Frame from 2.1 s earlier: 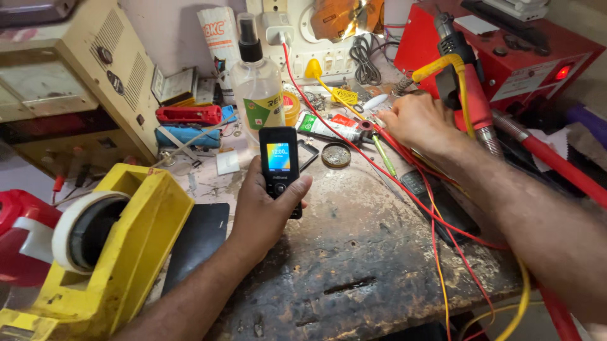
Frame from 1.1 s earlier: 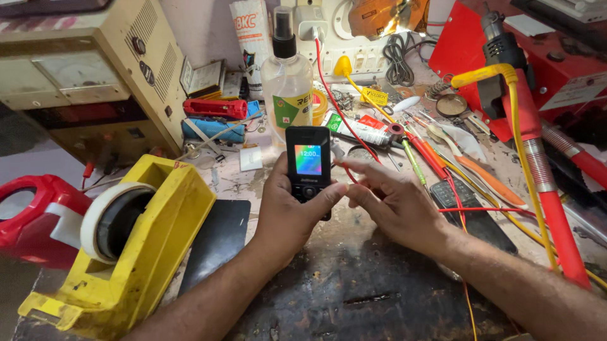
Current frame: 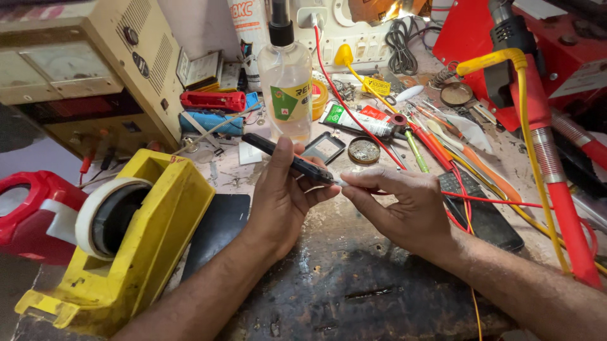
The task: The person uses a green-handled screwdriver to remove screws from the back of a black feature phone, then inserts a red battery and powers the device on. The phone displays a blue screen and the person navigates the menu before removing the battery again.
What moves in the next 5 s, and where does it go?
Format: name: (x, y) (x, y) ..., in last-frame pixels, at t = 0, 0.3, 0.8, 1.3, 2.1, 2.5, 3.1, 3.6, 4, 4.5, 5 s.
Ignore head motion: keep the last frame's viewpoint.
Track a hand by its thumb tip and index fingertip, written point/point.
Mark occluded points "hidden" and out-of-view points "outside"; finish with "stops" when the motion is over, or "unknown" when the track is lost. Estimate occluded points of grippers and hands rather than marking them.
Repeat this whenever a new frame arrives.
black Jio keypad phone: (289, 159) (287, 158) (292, 160) (309, 143) (315, 147) stops
left hand: (278, 143)/(302, 150) (289, 144)/(310, 156) (314, 163)/(307, 153) (314, 156)/(314, 147) (321, 166)/(322, 153) stops
right hand: (349, 191)/(347, 175) (348, 193)/(346, 179) (350, 195)/(350, 181) (352, 182)/(351, 187) (353, 187)/(357, 198) stops

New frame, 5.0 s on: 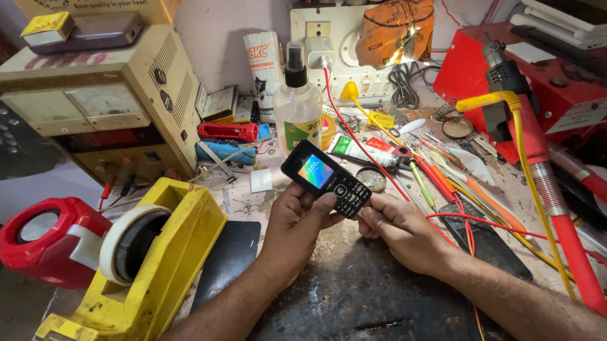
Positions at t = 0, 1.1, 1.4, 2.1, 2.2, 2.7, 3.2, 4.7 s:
black Jio keypad phone: (326, 179) (326, 179) (326, 179) (324, 179) (318, 181) (298, 187) (349, 216) (348, 206)
red charging cable: (402, 192) (403, 192) (404, 194) (402, 192) (401, 190) (399, 181) (414, 209) (414, 209)
red phone battery: hidden hidden hidden hidden hidden (315, 187) hidden (342, 220)
left hand: (332, 195)/(333, 183) (331, 196)/(334, 184) (332, 196)/(335, 183) (329, 194)/(331, 182) (329, 192)/(327, 179) (322, 197)/(291, 154) (365, 256)/(364, 179) (344, 213)/(344, 210)
right hand: (363, 212)/(364, 227) (363, 212)/(361, 224) (362, 212)/(362, 226) (360, 214)/(360, 224) (361, 218)/(360, 219) (359, 214)/(364, 216) (365, 218)/(354, 185) (370, 204)/(366, 177)

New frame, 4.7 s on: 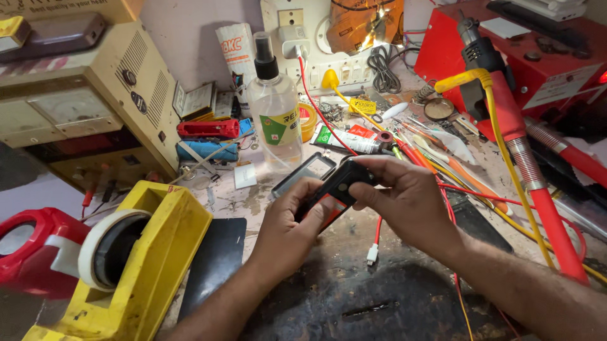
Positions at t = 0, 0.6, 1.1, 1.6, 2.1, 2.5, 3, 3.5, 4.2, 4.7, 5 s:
black Jio keypad phone: (334, 194) (328, 213) (327, 213) (326, 194) (319, 198) (328, 200) (330, 200) (336, 204) (326, 207) (325, 206) (337, 208)
red phone battery: (328, 208) hidden hidden (328, 210) (316, 208) (328, 212) (330, 214) (339, 229) (329, 221) (325, 221) (337, 233)
metal tweezers: hidden hidden hidden (395, 173) (392, 153) (396, 166) (379, 187) (381, 166) (368, 187) (359, 203) (381, 173)
left hand: (330, 201)/(330, 198) (319, 212)/(319, 214) (316, 211)/(321, 217) (324, 197)/(328, 184) (309, 183)/(322, 176) (309, 185)/(334, 175) (312, 189)/(330, 175) (325, 194)/(345, 187) (307, 189)/(335, 193) (304, 186)/(332, 194) (323, 193)/(345, 199)
right hand: (354, 191)/(350, 164) (336, 240)/(333, 195) (333, 244)/(330, 198) (390, 180)/(393, 174) (395, 141)/(380, 130) (362, 182)/(360, 172) (350, 195)/(357, 183) (357, 186)/(365, 177) (354, 201)/(364, 194) (349, 205)/(360, 202) (357, 186)/(365, 184)

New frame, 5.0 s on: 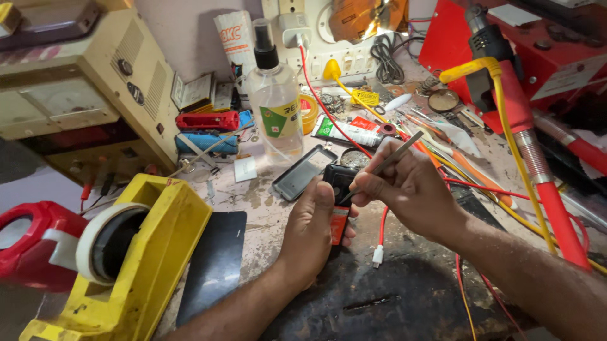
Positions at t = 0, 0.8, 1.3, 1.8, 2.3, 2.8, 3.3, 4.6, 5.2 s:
black Jio keypad phone: (339, 201) (336, 193) (325, 199) (319, 184) (276, 173) (261, 169) (250, 168) (296, 182) (310, 187)
red phone battery: (339, 225) (331, 219) (327, 214) (340, 214) (367, 207) (373, 236) stops
black phone back cover: (303, 173) (303, 173) (303, 173) (303, 173) (303, 173) (303, 173) (301, 172) (307, 181) (308, 186)
metal tweezers: (384, 165) (388, 165) (386, 194) (372, 168) (386, 160) (358, 182) hidden hidden (341, 191)
left hand: (324, 185)/(347, 191) (337, 197)/(342, 180) (299, 179)/(337, 190) (326, 178)/(334, 192) (274, 159)/(292, 171) (251, 150)/(264, 150) (231, 154)/(252, 148) (277, 169)/(300, 160) (307, 179)/(314, 164)
right hand: (360, 178)/(367, 176) (363, 177)/(367, 179) (352, 199)/(364, 192) (344, 187)/(352, 181) (358, 185)/(363, 179) (355, 194)/(351, 175) (294, 207)/(289, 189) (305, 223)/(305, 163) (312, 200)/(324, 136)

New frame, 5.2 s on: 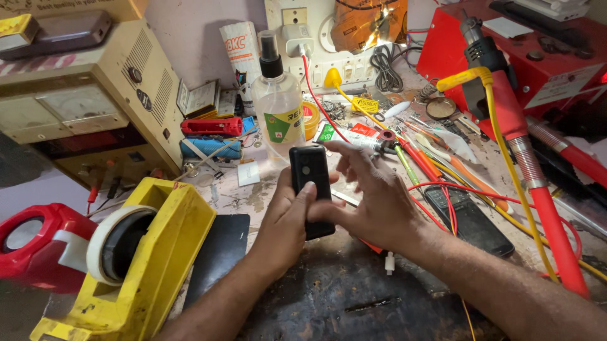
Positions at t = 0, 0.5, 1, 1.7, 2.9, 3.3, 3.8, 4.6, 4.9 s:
black Jio keypad phone: (312, 191) (350, 220) (329, 210) (327, 194) (321, 194) (315, 197) (278, 196) (236, 237) (236, 237)
black phone back cover: (312, 189) (349, 220) (329, 210) (328, 194) hidden hidden hidden hidden hidden
dark grey keypad phone: (469, 221) (469, 221) (469, 221) (469, 221) (469, 221) (469, 221) (469, 221) (452, 213) (492, 202)
left hand: (309, 184)/(316, 170) (356, 239)/(361, 240) (332, 208)/(346, 213) (332, 224)/(337, 202) (334, 215)/(327, 178) (343, 213)/(317, 176) (293, 205)/(263, 157) (344, 243)/(316, 236) (388, 298)/(372, 234)
right hand: (313, 205)/(325, 142) (349, 165)/(365, 190) (345, 165)/(325, 171) (349, 177)/(317, 159) (333, 173)/(321, 161) (330, 178)/(315, 168) (328, 183)/(324, 168) (465, 243)/(477, 210) (471, 237)/(495, 195)

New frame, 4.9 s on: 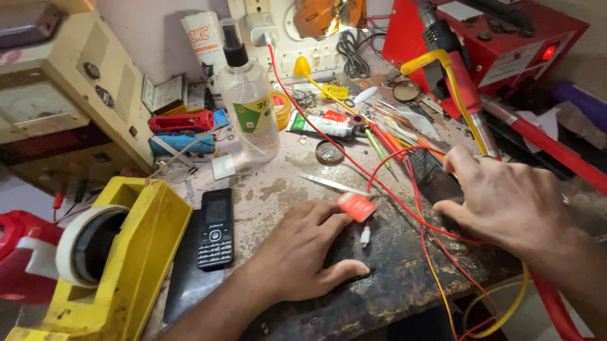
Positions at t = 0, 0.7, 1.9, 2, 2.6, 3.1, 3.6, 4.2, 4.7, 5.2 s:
dark grey keypad phone: (455, 173) (340, 222) (322, 211) stops
left hand: (366, 271)/(348, 214) (276, 168)/(271, 167) (304, 201)/(277, 159) (308, 199)/(278, 159) (323, 197)/(297, 167) (323, 210)/(287, 164) (324, 210)/(286, 166) (324, 220)/(288, 170) (330, 219)/(283, 168) (327, 217)/(283, 164)
right hand: (440, 209)/(459, 168) (311, 193)/(305, 192) (327, 249)/(327, 202) (320, 222)/(326, 176) (318, 195)/(323, 188) (320, 192)/(323, 187) (321, 191)/(324, 187) (322, 191)/(324, 185) (318, 195)/(320, 187) (317, 192)/(318, 180)

